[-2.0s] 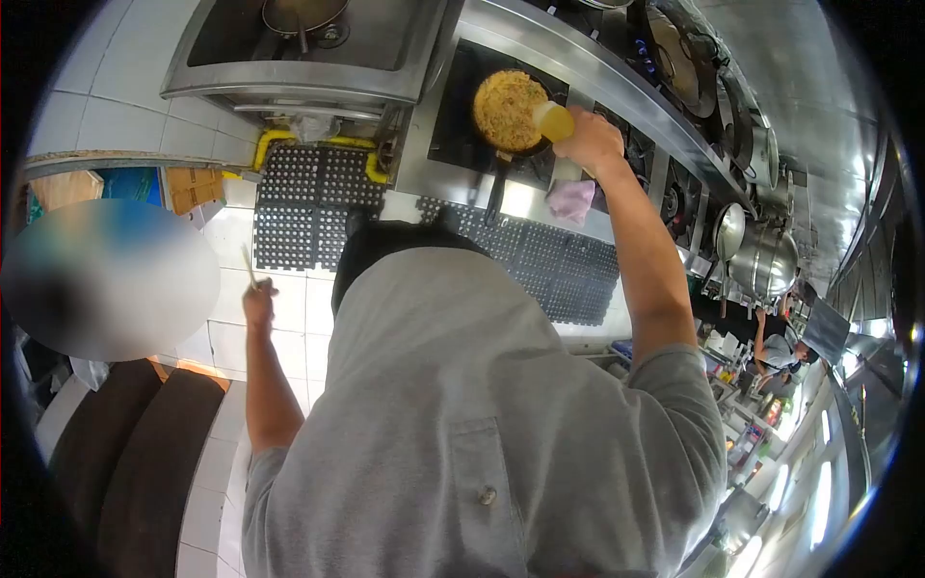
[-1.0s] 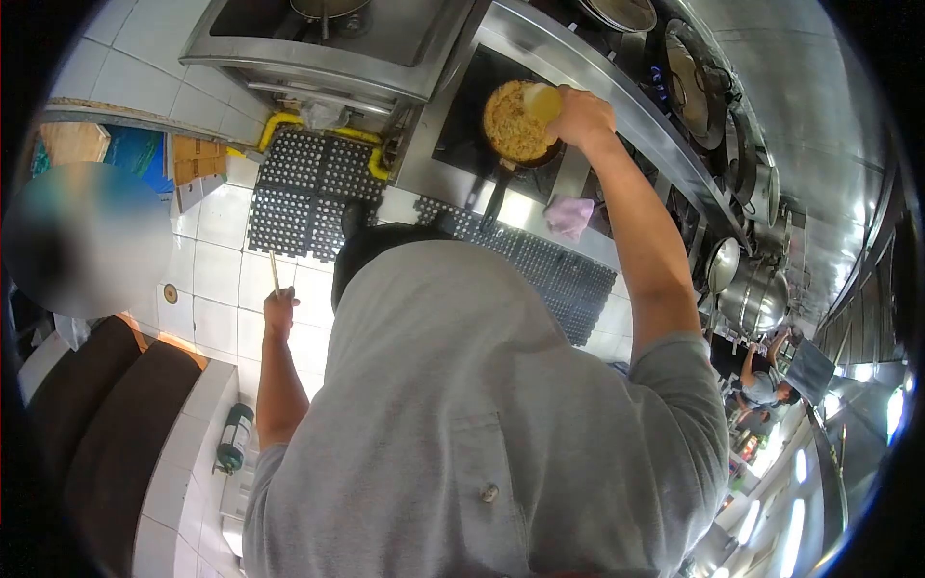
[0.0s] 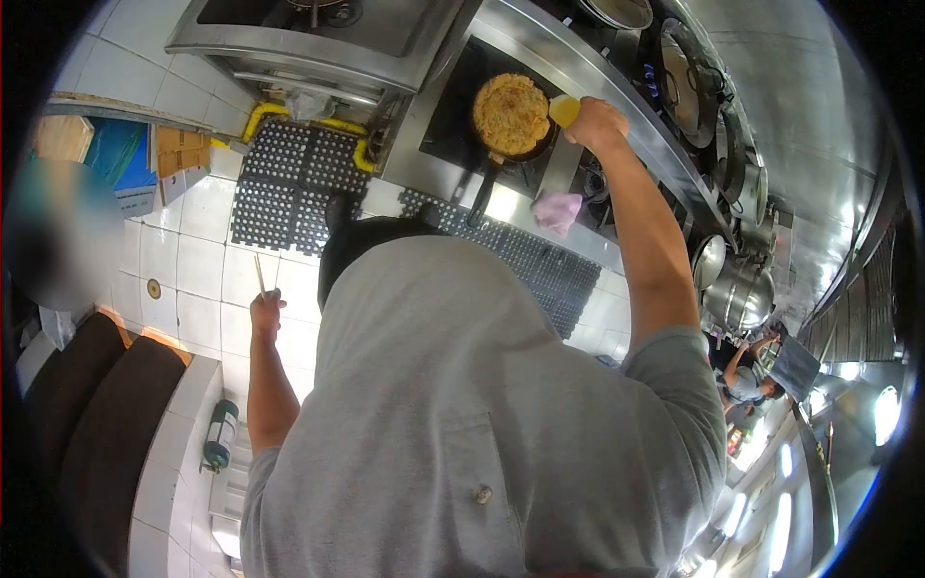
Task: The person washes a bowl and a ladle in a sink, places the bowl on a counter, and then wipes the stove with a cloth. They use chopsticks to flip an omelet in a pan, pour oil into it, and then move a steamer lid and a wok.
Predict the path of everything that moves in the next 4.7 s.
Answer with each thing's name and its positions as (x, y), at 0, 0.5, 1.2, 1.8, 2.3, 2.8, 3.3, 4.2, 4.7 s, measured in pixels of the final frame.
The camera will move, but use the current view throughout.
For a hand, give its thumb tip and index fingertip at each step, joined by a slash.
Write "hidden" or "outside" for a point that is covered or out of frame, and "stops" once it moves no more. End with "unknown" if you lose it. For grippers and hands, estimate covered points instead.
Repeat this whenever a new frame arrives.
squeeze bottle of yellow oil: (565, 111) (554, 158) (513, 145) (513, 133) (562, 147) (609, 212) (670, 357) (634, 477) (653, 460)
pair of wooden chopsticks: (262, 280) (263, 268) (263, 281) (253, 262) (255, 281) (289, 202) hidden hidden hidden
left hand: (276, 291)/(278, 292) (278, 277)/(279, 279) (277, 291)/(279, 295) (267, 273)/(267, 275) (269, 294)/(270, 299) (305, 223)/(303, 225) (449, 272)/(437, 267) (600, 315)/(593, 313) (541, 339)/(529, 342)
right hand: (579, 134)/(588, 117) (576, 180)/(579, 163) (534, 165)/(537, 146) (531, 156)/(532, 129) (552, 157)/(573, 139) (593, 219)/(623, 199) (666, 355)/(674, 356) (639, 475)/(630, 489) (648, 457)/(647, 460)

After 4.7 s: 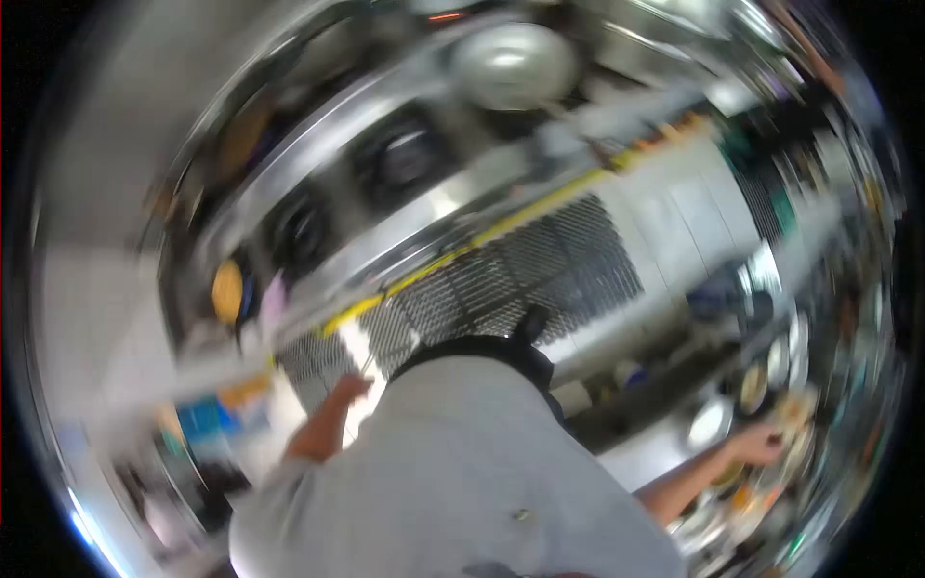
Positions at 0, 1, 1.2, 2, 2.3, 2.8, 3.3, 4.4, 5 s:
pair of wooden chopsticks: hidden (345, 462) (337, 461) (241, 429) (234, 430) (274, 453) (249, 430) (256, 440) (258, 456)
black frying pan with omelet: (230, 292) (230, 292) (231, 288) (222, 296) (163, 282) (156, 305) (196, 289) (231, 289) (231, 289)
left hand: (375, 383)/(368, 391) (352, 464)/(357, 467) (345, 462)/(349, 466) (244, 430)/(248, 433) (238, 433)/(243, 435) (281, 454)/(282, 454) (254, 432)/(256, 434) (258, 445)/(263, 446) (258, 460)/(263, 462)
right hand: (770, 423)/(774, 427) (226, 347)/(233, 354) (235, 340)/(242, 347) (211, 339)/(217, 346) (159, 338)/(165, 343) (153, 340)/(158, 344) (187, 335)/(193, 341) (263, 359)/(273, 361) (269, 343)/(275, 341)

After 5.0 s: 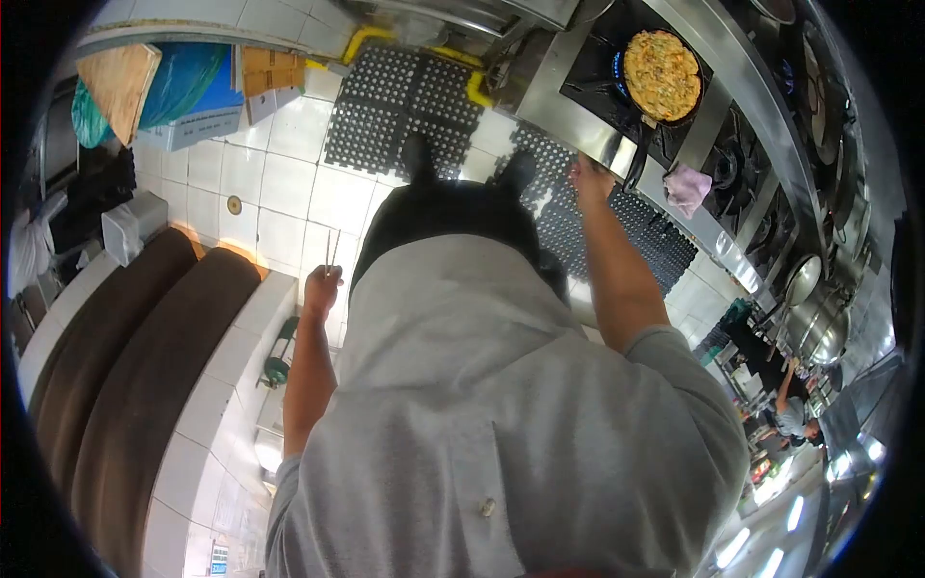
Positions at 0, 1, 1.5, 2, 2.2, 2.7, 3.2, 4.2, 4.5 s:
pair of wooden chopsticks: (331, 254) (546, 215) (719, 362) (713, 405) (728, 384) (737, 399) (788, 395) (816, 381) (814, 377)
left hand: (337, 267)/(338, 270) (538, 227)/(528, 223) (713, 363)/(710, 354) (784, 389)/(784, 385) (814, 391)/(815, 386) (842, 360)/(846, 354) (847, 363)/(851, 356) (840, 363)/(845, 356) (840, 361)/(844, 354)
right hand: (579, 151)/(582, 156) (604, 327)/(599, 328) (722, 363)/(719, 345) (717, 402)/(715, 395) (728, 385)/(722, 381) (738, 397)/(736, 393) (790, 394)/(790, 388) (815, 381)/(814, 375) (814, 378)/(812, 372)

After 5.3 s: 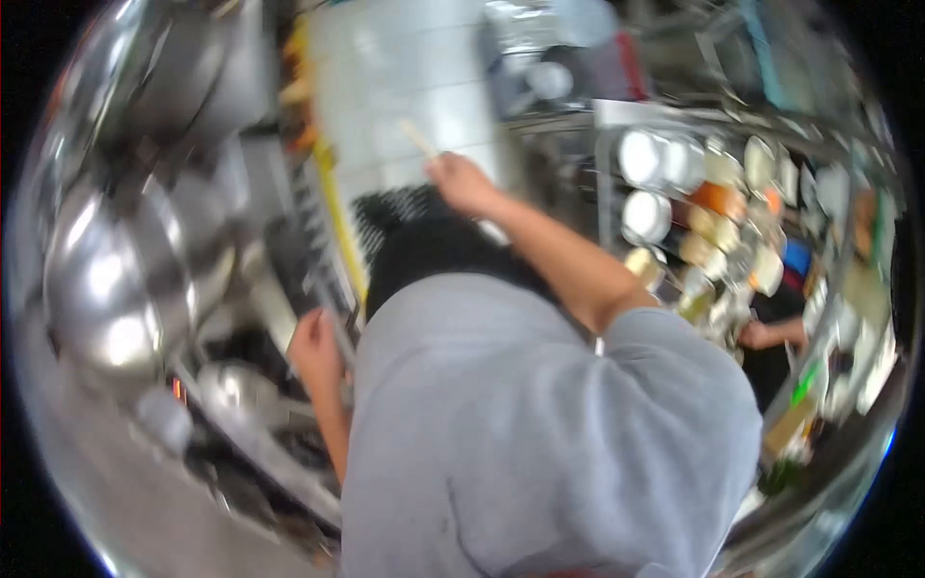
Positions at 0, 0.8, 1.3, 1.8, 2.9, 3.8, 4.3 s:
pair of wooden chopsticks: (431, 150) (613, 323) (608, 314) (598, 306) hidden hidden hidden
silver wok with black handle: (238, 396) (238, 396) (238, 396) (238, 396) (344, 476) (463, 568) (427, 574)
long steel ladle with wooden grip: (275, 405) (275, 405) (275, 405) (275, 405) (304, 491) (318, 453) (318, 453)
left hand: (324, 314)/(321, 311) (445, 253)/(441, 238) (418, 333)/(413, 320) (290, 420)/(284, 411) (417, 496)/(428, 493) (480, 561)/(487, 558) (452, 570)/(458, 569)
right hand: (433, 167)/(439, 164) (606, 342)/(595, 346) (601, 317)/(591, 317) (561, 294)/(550, 289) (345, 523)/(345, 513) (410, 520)/(405, 521) (411, 550)/(409, 549)

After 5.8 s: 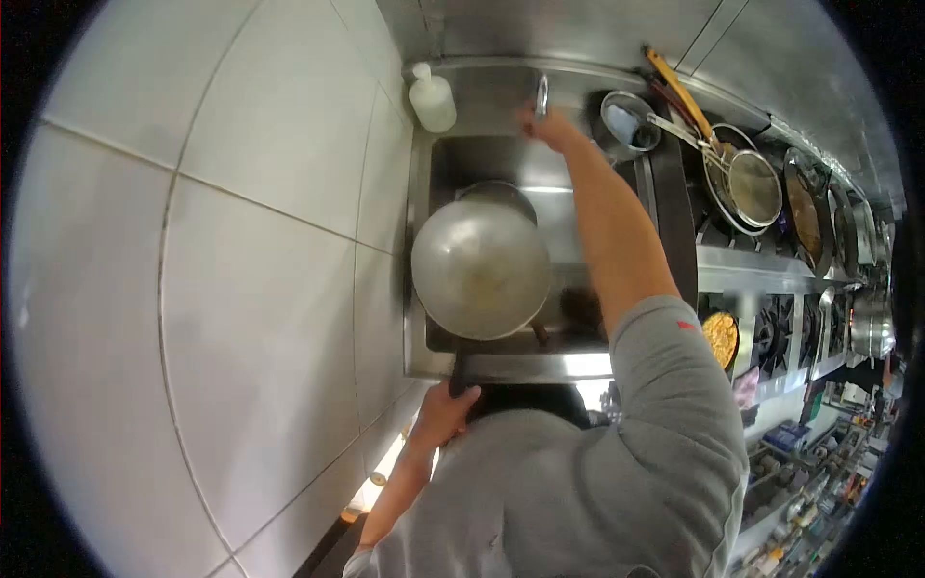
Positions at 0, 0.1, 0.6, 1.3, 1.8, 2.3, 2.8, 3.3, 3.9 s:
silver wok with black handle: (481, 269) (480, 261) (506, 177) (536, 191) (543, 201) (545, 207) (535, 197) (526, 188) (535, 192)
left hand: (478, 388)/(469, 396) (475, 382)/(466, 390) (502, 286)/(488, 306) (514, 267)/(504, 288) (512, 267)/(505, 286) stops
right hand: (527, 130)/(532, 129) (534, 117)/(534, 124) (613, 377)/(612, 370) (642, 439)/(634, 445) (621, 469)/(621, 461) (613, 455)/(610, 458) (619, 454)/(611, 461) (636, 473)/(608, 471) (650, 469)/(623, 473)

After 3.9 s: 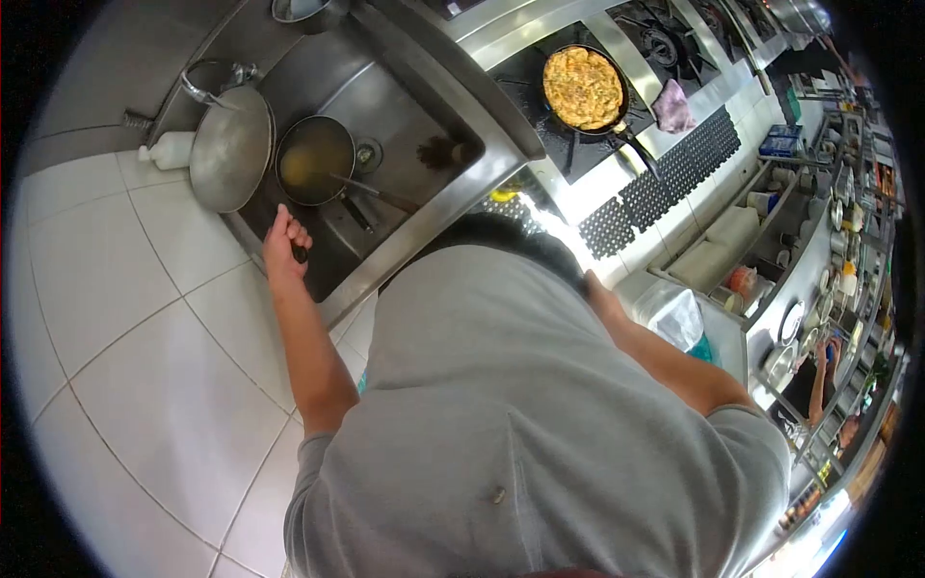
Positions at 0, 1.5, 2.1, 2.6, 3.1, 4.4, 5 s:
right hand: (591, 266)/(575, 284) (602, 169)/(610, 181) (591, 177)/(598, 187) (615, 242)/(620, 249) (617, 253)/(618, 259) (598, 245)/(603, 260) (602, 243)/(604, 262)

